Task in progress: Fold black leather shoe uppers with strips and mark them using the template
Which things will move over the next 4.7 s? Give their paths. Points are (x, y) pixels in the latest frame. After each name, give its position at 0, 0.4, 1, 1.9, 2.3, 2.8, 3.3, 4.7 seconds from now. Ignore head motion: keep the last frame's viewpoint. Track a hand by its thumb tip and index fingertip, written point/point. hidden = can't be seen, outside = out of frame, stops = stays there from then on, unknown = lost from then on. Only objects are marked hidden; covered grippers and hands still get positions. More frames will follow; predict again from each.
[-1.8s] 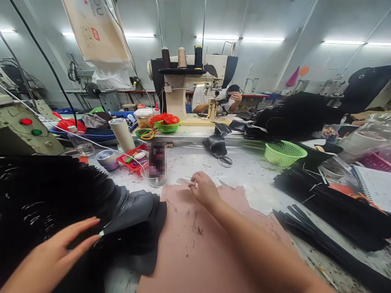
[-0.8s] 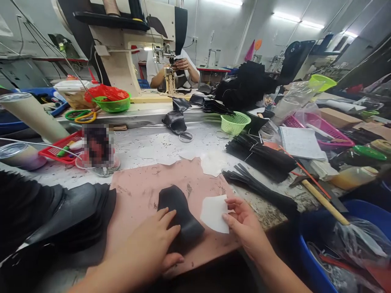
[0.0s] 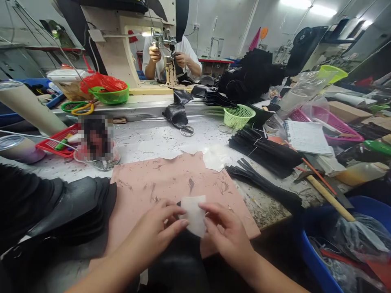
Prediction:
black leather shoe upper: (177, 256) (177, 262) (178, 256) (177, 257) (173, 258) (174, 259) hidden (172, 216)
white reinforcement patch: (194, 214) (185, 229) (186, 219) (187, 218) (182, 217) (179, 217) hidden (173, 174)
white reinforcement patch: hidden (193, 149) (193, 149) (193, 149) (193, 149) (193, 149) (186, 147) (128, 292)
left hand: (186, 218)/(187, 218) (188, 217)/(184, 219) (173, 218)/(166, 217) (172, 217)/(166, 218) (170, 219)/(166, 221) (149, 243)/(165, 237) unknown
right hand: (204, 220)/(195, 207) (201, 228)/(200, 223) (200, 216)/(192, 214) (201, 214)/(194, 213) (192, 217)/(182, 210) (185, 224)/(177, 218) (193, 154)/(189, 154) (162, 262)/(159, 255)

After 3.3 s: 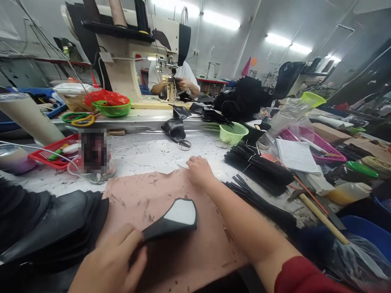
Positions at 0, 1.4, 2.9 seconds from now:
white reinforcement patch: (185, 163) outside outside
right hand: (192, 170)/(188, 169) outside/(151, 285) (154, 288)/(159, 281)

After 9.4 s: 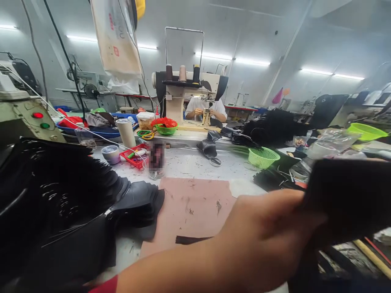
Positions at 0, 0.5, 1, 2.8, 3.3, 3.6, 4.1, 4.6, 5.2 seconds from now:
black leather shoe upper: (345, 199) (221, 165) (212, 207) (208, 216) (209, 218) (208, 218) (205, 211) stops
black zipper strip: (192, 240) (192, 240) (192, 240) (191, 242) (193, 243) (194, 244) (201, 239) (206, 237) (207, 232)
left hand: (319, 216)/(351, 220) (209, 166)/(210, 159) (187, 203)/(198, 206) (189, 260)/(191, 257) (190, 261)/(190, 259) (192, 262)/(189, 263) (199, 263)/(195, 256) (201, 266)/(197, 241) (209, 261)/(201, 241)
right hand: (292, 255)/(283, 220) (258, 234)/(230, 221) (205, 207)/(205, 217) (198, 235)/(194, 244) (203, 242)/(200, 241) (200, 237)/(200, 239) (211, 229)/(213, 221) (213, 237)/(209, 227) (212, 240)/(210, 232)

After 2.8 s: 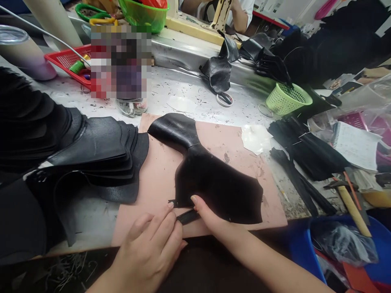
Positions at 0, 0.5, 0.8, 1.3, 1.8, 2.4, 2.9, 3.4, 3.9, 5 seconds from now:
black leather shoe upper: (202, 167) (202, 169) (202, 169) (202, 164) (203, 165) (203, 162) (204, 162) (200, 168) (202, 188) (209, 188)
black zipper strip: (186, 216) (187, 216) (189, 215) (200, 211) (205, 209) (206, 204) (255, 193) (202, 211) (148, 238) (155, 246)
left hand: (181, 234)/(183, 224) (183, 234)/(182, 226) (185, 234)/(180, 230) (196, 236)/(189, 221) (198, 235)/(192, 204) (209, 231)/(197, 203) (209, 225)/(202, 203) (211, 246)/(204, 221) (183, 222)/(185, 200) (188, 223)/(190, 214)
right hand: (192, 196)/(185, 202) (198, 202)/(193, 197) (195, 198)/(192, 195) (213, 193)/(213, 180) (215, 202)/(210, 188) (213, 203)/(209, 193) (214, 205)/(213, 181) (225, 195)/(223, 195) (221, 255)/(207, 219) (223, 243)/(222, 232)

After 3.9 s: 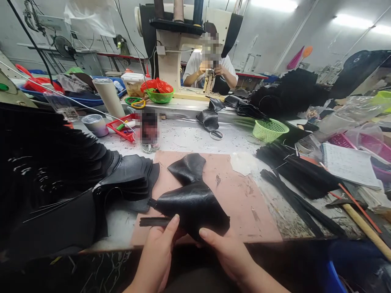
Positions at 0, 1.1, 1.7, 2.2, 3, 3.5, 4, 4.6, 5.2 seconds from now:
black zipper strip: (160, 221) (163, 227) (163, 228) (161, 227) (160, 221) (162, 218) (163, 216) (165, 213) (168, 213)
left hand: (180, 212)/(184, 205) (184, 217)/(188, 216) (185, 217)/(186, 221) (187, 219)/(185, 229) (193, 217)/(190, 230) (195, 218)/(192, 228) (201, 221)/(197, 221) (202, 219)/(194, 201) (205, 220)/(204, 210)
right hand: (201, 232)/(197, 217) (201, 223)/(206, 223) (199, 222)/(201, 221) (199, 221)/(204, 225) (200, 216)/(202, 225) (202, 215)/(198, 209) (204, 215)/(203, 216) (205, 217)/(204, 220) (216, 233)/(209, 228)

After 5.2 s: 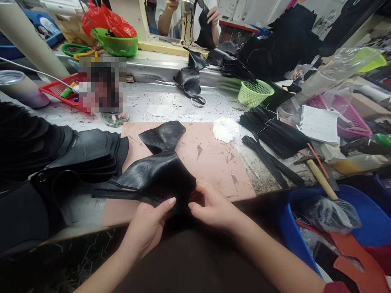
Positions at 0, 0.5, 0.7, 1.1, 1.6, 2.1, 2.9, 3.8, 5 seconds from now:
left hand: (178, 195)/(179, 185) (180, 196)/(181, 192) (184, 197)/(181, 191) (181, 198)/(177, 189) (179, 198)/(174, 195) (181, 194)/(172, 209) (181, 198)/(173, 185) unknown
right hand: (191, 204)/(184, 201) (195, 202)/(189, 204) (194, 201)/(194, 205) (192, 203)/(193, 201) (182, 196)/(185, 200) (183, 194)/(184, 200) (182, 196)/(180, 200) (185, 201)/(184, 205) (187, 203)/(185, 205)

